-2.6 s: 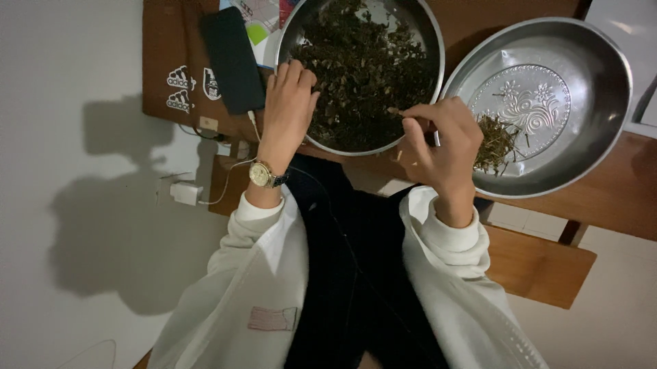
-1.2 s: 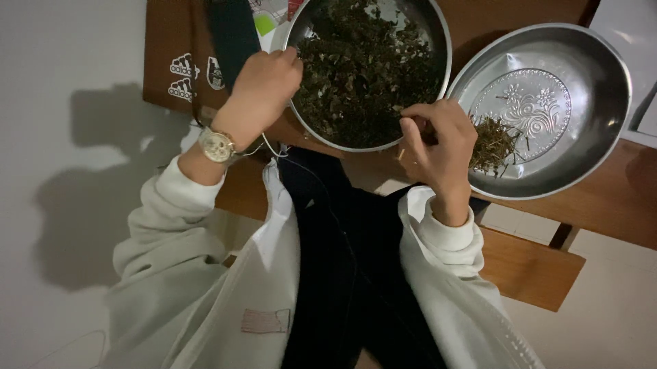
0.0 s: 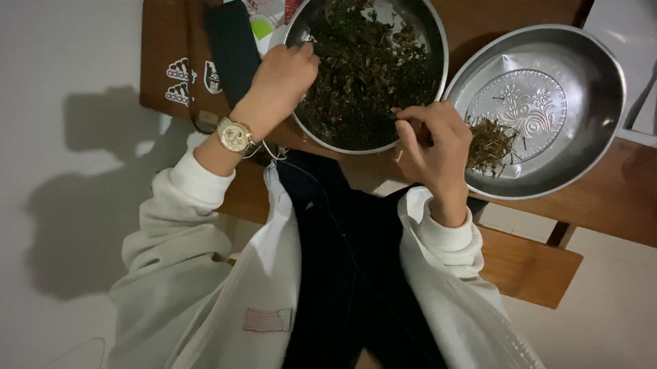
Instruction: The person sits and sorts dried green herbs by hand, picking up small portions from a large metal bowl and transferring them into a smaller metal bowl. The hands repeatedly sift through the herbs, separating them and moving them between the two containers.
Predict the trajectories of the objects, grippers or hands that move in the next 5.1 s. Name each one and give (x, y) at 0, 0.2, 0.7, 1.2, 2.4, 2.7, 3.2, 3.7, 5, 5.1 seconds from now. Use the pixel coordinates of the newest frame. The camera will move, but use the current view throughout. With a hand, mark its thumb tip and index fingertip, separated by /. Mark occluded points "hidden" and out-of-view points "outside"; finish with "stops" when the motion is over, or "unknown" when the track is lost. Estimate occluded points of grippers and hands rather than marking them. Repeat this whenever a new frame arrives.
small dried herb sprig: hidden hidden hidden hidden (329, 92) (351, 103) (354, 107) (358, 110) (365, 113) (364, 114)
left hand: (291, 75)/(304, 75) (284, 57)/(297, 46) (283, 61)/(300, 54) (285, 82)/(308, 81) (309, 91)/(321, 87) (346, 97)/(342, 99) (351, 104)/(345, 106) (355, 107)/(349, 109) (363, 110)/(362, 113) (362, 109)/(363, 111)
right hand: (404, 114)/(399, 118) (401, 116)/(400, 117) (404, 114)/(399, 119) (401, 115)/(397, 121) (376, 117)/(380, 113) (351, 107)/(350, 99) (358, 106)/(354, 104) (363, 106)/(360, 108) (369, 110)/(366, 109) (369, 111)/(366, 111)

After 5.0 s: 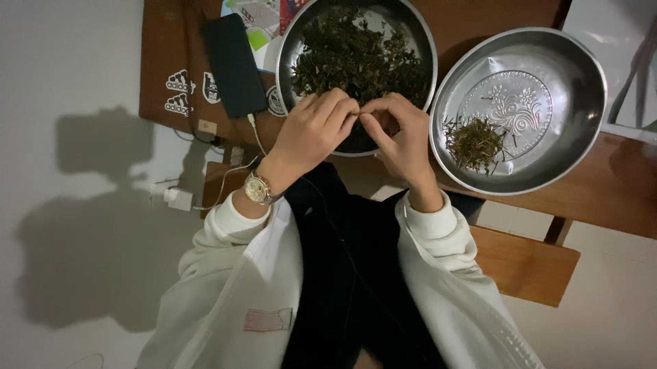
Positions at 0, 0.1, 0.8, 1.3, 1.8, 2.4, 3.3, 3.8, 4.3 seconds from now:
small dried herb sprig: (358, 113) (358, 114) (359, 118) (356, 127) hidden hidden hidden hidden hidden
left hand: (356, 110)/(356, 113) (356, 110)/(356, 111) (359, 115)/(356, 117) (354, 124)/(352, 125) (296, 73)/(293, 62) (310, 67)/(307, 47) (327, 81)/(325, 64) (319, 74)/(320, 61) (318, 78)/(317, 66)
right hand: (362, 110)/(360, 109) (363, 111)/(359, 111) (366, 111)/(359, 113) (361, 123)/(359, 126) (456, 126)/(454, 133) (511, 134)/(509, 145) (497, 136)/(497, 143) (494, 135)/(495, 144) (490, 138)/(492, 142)

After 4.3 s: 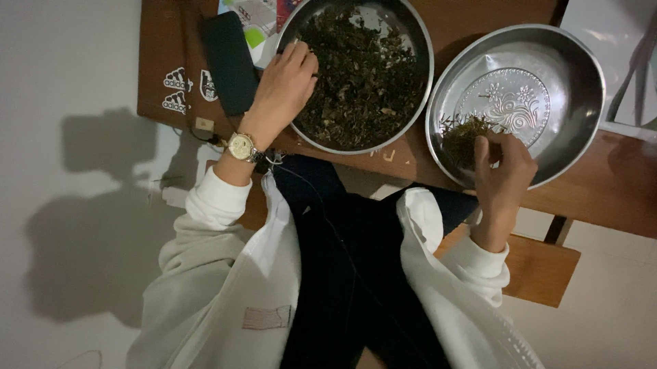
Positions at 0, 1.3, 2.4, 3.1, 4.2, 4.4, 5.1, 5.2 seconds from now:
left hand: (313, 79)/(312, 66) (311, 71)/(311, 65) (328, 78)/(330, 73) (315, 81)/(308, 86) (347, 46)/(357, 42) (349, 50)/(350, 47) (346, 62)/(339, 62) (348, 73)/(340, 73)
right hand: (485, 139)/(486, 143) (482, 138)/(483, 144) (474, 141)/(476, 145) (472, 139)/(472, 149) (477, 140)/(479, 147) (476, 142)/(479, 145) (444, 132)/(448, 137) (416, 125)/(421, 127)

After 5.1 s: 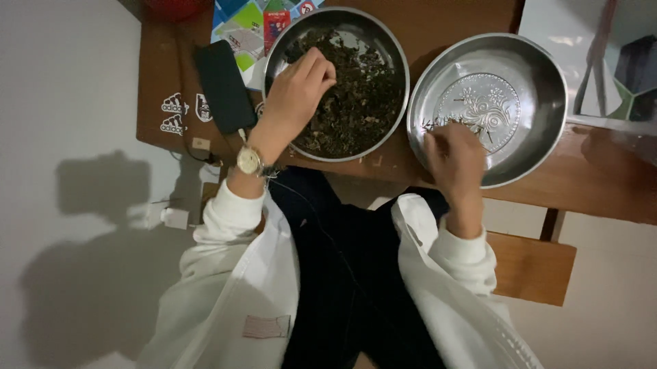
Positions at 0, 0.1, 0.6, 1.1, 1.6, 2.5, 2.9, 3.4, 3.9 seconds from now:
small dried herb sprig: (335, 83) (336, 90) (343, 110) (341, 112) (337, 115) (339, 116) (340, 116) stops
left hand: (333, 77)/(327, 76) (335, 86)/(328, 86) (340, 110)/(335, 112) (337, 112)/(336, 114) (334, 115)/(331, 116) (333, 111)/(331, 117) (333, 112)/(333, 119) (334, 115)/(331, 119) (336, 119)/(333, 123)
right hand: (428, 134)/(433, 139) (401, 128)/(407, 131) (342, 113)/(345, 94) (344, 109)/(341, 104) (338, 115)/(338, 112) (342, 117)/(342, 115) (346, 113)/(341, 112) (340, 122)/(339, 116) (340, 124)/(342, 117)

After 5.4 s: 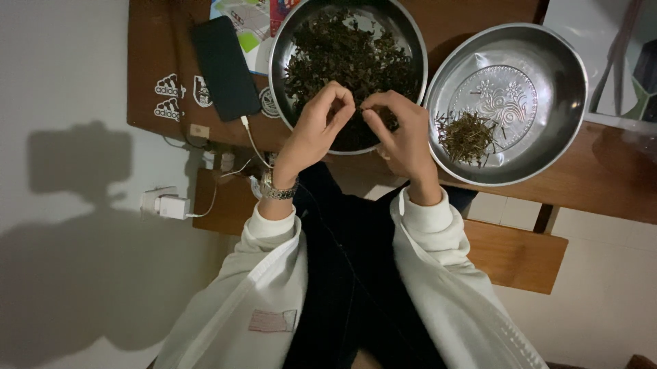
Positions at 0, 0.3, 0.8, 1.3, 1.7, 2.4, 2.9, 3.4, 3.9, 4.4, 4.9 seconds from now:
small dried herb sprig: (358, 109) (356, 104) (356, 110) (357, 115) (356, 116) (345, 105) (382, 133) hidden hidden hidden hidden
left hand: (352, 103)/(352, 110) (352, 101)/(351, 106) (351, 103)/(353, 112) (351, 106)/(354, 116) (350, 106)/(351, 113) (343, 105)/(345, 109) (380, 128)/(380, 131) (371, 103)/(372, 105) (341, 74)/(371, 58) (326, 75)/(369, 47) (338, 47)/(351, 49)
right hand: (363, 108)/(360, 101) (359, 110)/(354, 98) (361, 108)/(356, 107) (361, 116)/(358, 115) (360, 116)/(355, 116) (365, 108)/(364, 100) (381, 136)/(383, 137) (445, 137)/(448, 137) (494, 142)/(499, 148) (501, 152)/(503, 158) (506, 166)/(507, 174)

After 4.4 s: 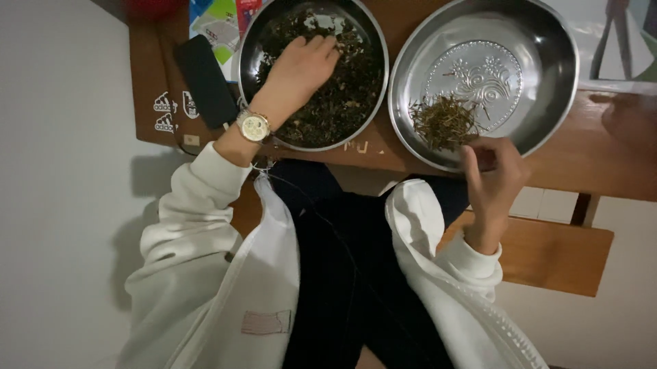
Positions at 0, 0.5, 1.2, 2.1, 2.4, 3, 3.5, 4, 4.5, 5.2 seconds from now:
small dried herb sprig: hidden hidden hidden hidden (318, 68) (303, 96) (302, 96) (302, 99) (301, 96) (305, 104)
left hand: (300, 82)/(336, 49) (304, 54)/(316, 55) (317, 57)/(323, 49) (313, 43)/(311, 43) (316, 67)/(315, 73) (302, 98)/(304, 97) (296, 97)/(298, 101) (287, 95)/(292, 99) (289, 94)/(295, 99) (293, 99)/(297, 103)
right hand: (469, 143)/(472, 149) (474, 157)/(477, 165) (468, 164)/(475, 168) (457, 156)/(458, 162) (415, 150)/(422, 150) (302, 95)/(301, 87) (305, 92)/(305, 89) (315, 89)/(313, 88) (316, 90)/(316, 80) (314, 104)/(314, 106)

